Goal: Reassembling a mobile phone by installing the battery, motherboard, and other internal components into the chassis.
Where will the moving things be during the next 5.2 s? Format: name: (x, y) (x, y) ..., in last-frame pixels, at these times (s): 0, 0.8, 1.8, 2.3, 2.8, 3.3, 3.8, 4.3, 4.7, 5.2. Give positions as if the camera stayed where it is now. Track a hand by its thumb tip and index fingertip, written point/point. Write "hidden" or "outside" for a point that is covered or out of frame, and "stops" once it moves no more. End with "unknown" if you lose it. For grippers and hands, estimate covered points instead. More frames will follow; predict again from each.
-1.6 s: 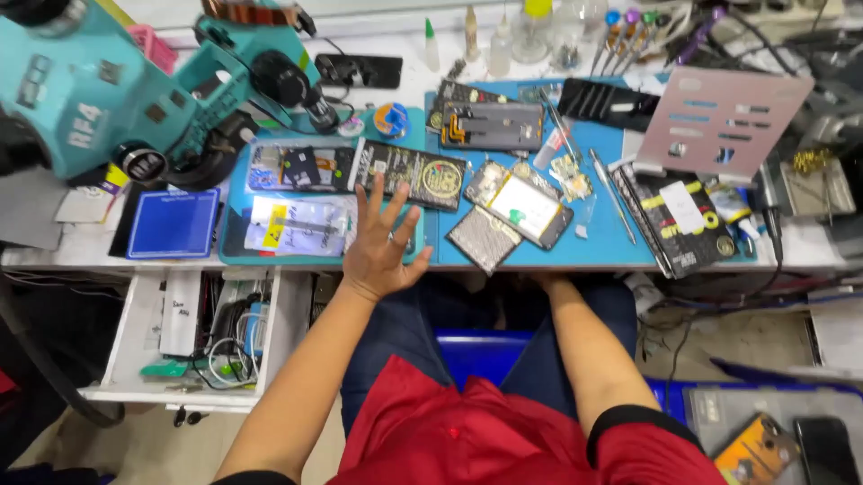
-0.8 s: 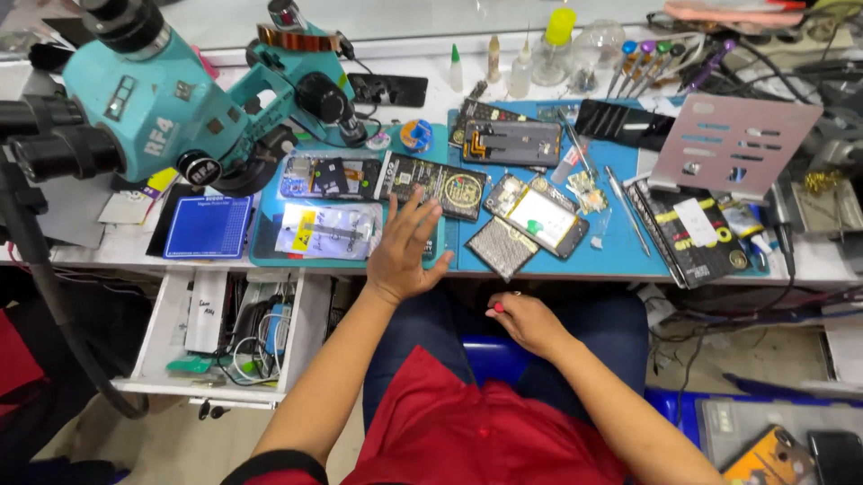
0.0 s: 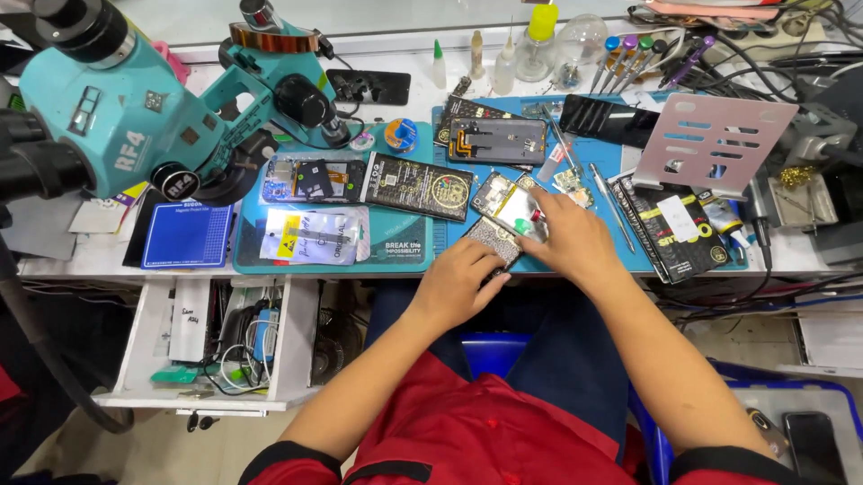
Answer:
opened phone chassis with silver battery: (515, 209) (515, 201) (491, 210) (534, 232) (515, 219) (511, 214) (515, 216) (514, 216) (512, 217) (519, 220)
silver precision screwdriver with red cap: (537, 218) (536, 227) (574, 158) (619, 150) (511, 128) (500, 124) (531, 129) (494, 126) (549, 149) (775, 232)
left hand: (507, 279)/(504, 268) (526, 216)/(517, 199) (495, 211)/(486, 194) (530, 235)/(513, 194) (516, 225)/(491, 180) (513, 224)/(472, 174) (521, 223)/(506, 184) (514, 220)/(503, 187) (519, 224)/(513, 192) (517, 223)/(518, 200)
right hand: (520, 243)/(532, 196) (506, 240)/(525, 196) (552, 194)/(562, 152) (619, 126)/(629, 109) (512, 125)/(520, 122) (497, 125)/(503, 122) (528, 130)/(537, 123) (493, 129)/(492, 122) (556, 153)/(561, 153) (795, 246)/(797, 245)

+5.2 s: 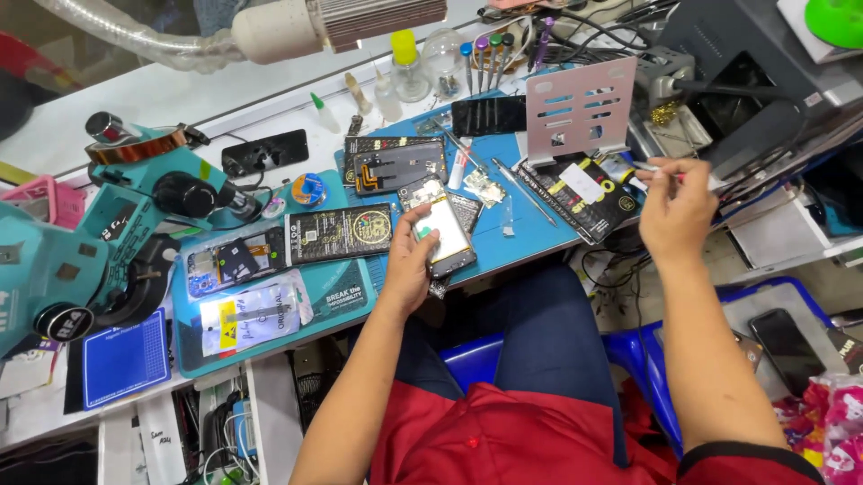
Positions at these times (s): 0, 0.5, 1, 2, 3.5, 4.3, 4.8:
opened phone chassis with silver battery: (438, 229) (438, 230) (439, 234) (438, 221) (430, 218) (425, 218) (423, 220)
silver precision screwdriver with red cap: (654, 168) (632, 167) (637, 176) (440, 158) (457, 173) (454, 191) (454, 195)
left hand: (436, 233)/(431, 211) (436, 234)/(429, 213) (440, 235)/(435, 214) (449, 229)/(439, 204) (418, 212)/(431, 202) stops
right hand: (674, 175)/(675, 174) (647, 178)/(645, 178) (655, 175)/(654, 178) (452, 151)/(460, 164) (466, 160)/(472, 154) (463, 181)/(466, 180) (459, 187)/(460, 186)

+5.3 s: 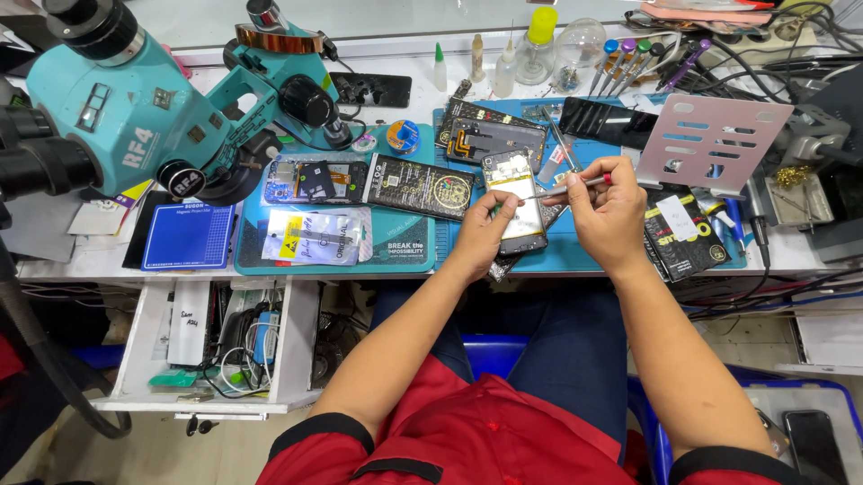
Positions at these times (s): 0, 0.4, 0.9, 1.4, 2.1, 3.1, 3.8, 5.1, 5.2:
silver precision screwdriver with red cap: (566, 190) (575, 182) (550, 163) (546, 154) (542, 132) (540, 116) (488, 120) (566, 187) (566, 187)
left hand: (514, 197)/(520, 203) (509, 196)/(528, 196) (519, 217)/(536, 200) (518, 219)/(535, 204) (522, 221)/(538, 216) (519, 217)/(531, 202) (520, 214)/(526, 201) (510, 200)/(524, 209) (510, 201)/(524, 209)
right hand: (573, 176)/(583, 178) (582, 169)/(590, 172) (546, 155)/(553, 161) (531, 151)/(536, 147) (521, 132)/(519, 115) (532, 109)/(534, 106) (491, 119)/(493, 116) (582, 179)/(589, 176) (582, 179)/(588, 177)

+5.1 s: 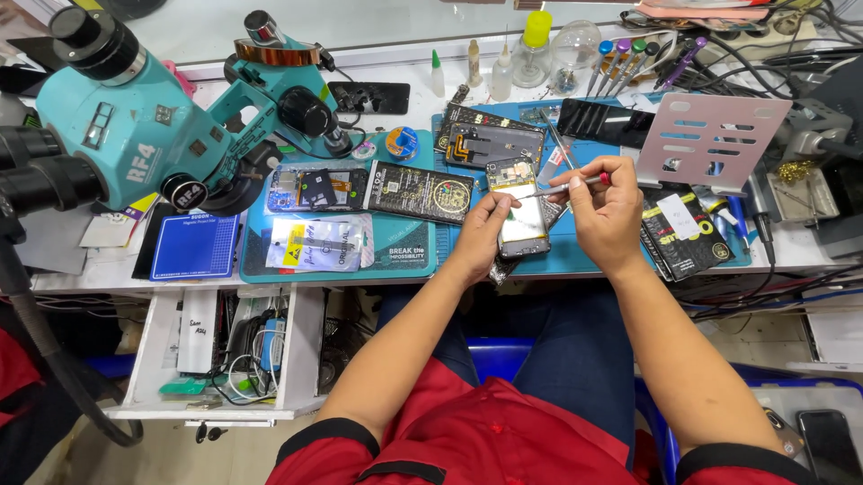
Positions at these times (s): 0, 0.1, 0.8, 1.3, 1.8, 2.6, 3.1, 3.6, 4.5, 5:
silver precision screwdriver with red cap: (564, 187) (563, 187) (566, 190) (573, 162) (574, 153) (558, 155) (555, 156) (469, 137) (555, 151) (560, 176)
left hand: (509, 201)/(523, 210) (508, 202)/(522, 210) (522, 212)/(530, 201) (524, 226)/(499, 164) (522, 223)/(490, 167) (524, 229)/(510, 198) (523, 228)/(512, 196) (524, 222)/(510, 184) (512, 209)/(483, 171) (501, 198)/(507, 196)
right hand: (579, 179)/(586, 176) (579, 178)/(585, 176) (577, 174)/(588, 168) (588, 156)/(597, 155) (571, 152)/(569, 121) (564, 148)/(567, 113) (566, 139)/(562, 111) (478, 129)/(476, 128) (574, 135)/(576, 129) (576, 158)/(580, 151)

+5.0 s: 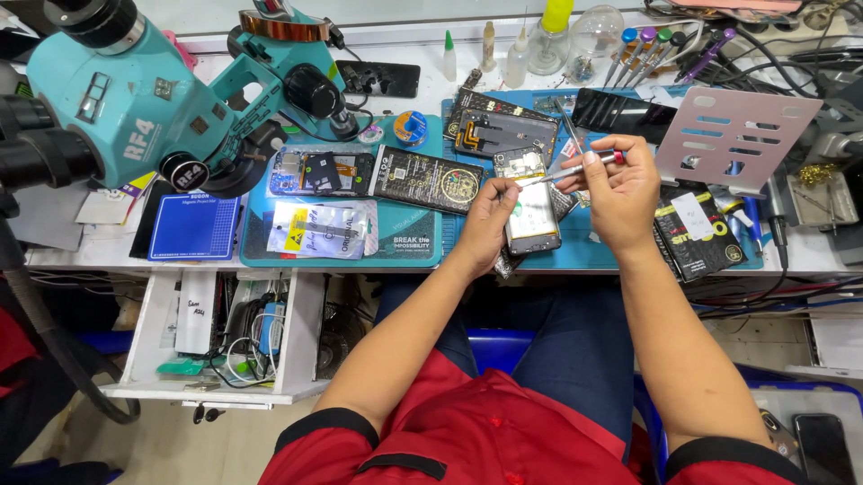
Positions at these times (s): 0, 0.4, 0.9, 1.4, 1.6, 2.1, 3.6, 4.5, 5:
opened phone chassis with silver battery: (527, 202) (526, 202) (526, 203) (530, 207) (530, 207) hidden (528, 209) (437, 163) (423, 180)
silver precision screwdriver with red cap: (574, 170) (575, 178) (595, 175) (599, 153) (592, 153) (587, 152) (604, 144) (559, 187) (526, 180)
left hand: (511, 189)/(517, 187) (524, 196)/(523, 195) (533, 211)/(481, 148) (529, 220)/(480, 153) (529, 219)/(481, 152) unknown
right hand: (593, 152)/(597, 144) (591, 159)/(597, 153) (604, 158)/(611, 156) (615, 145)/(622, 143) (603, 147)/(612, 141) (598, 147)/(606, 142) (603, 139)/(625, 95) (558, 198)/(554, 177) (519, 177)/(517, 171)

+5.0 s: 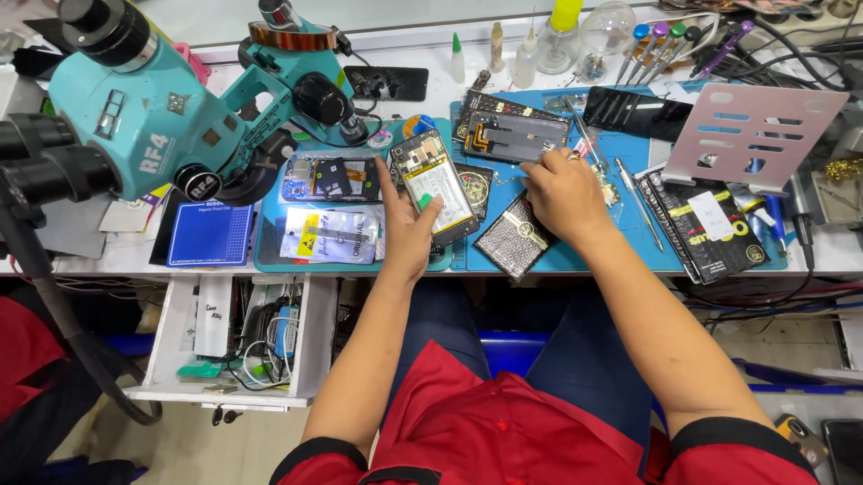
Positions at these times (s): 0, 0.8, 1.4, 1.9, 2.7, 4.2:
opened phone chassis with silver battery: (433, 187) (434, 195) (517, 216) (527, 222) (519, 234) (519, 234)
silver precision screwdriver with red cap: (537, 185) (595, 249) (585, 245) (595, 249) (610, 256) (610, 256)
left hand: (439, 198)/(374, 160) (438, 202)/(378, 165) (533, 238)/(494, 163) (519, 247)/(495, 186) (261, 382)/(256, 400) (244, 334)/(241, 324)
right hand: (530, 181)/(528, 175) (545, 255)/(539, 241) (566, 241)/(563, 232) (586, 215)/(579, 203) (431, 298)/(418, 308) (533, 340)/(535, 329)

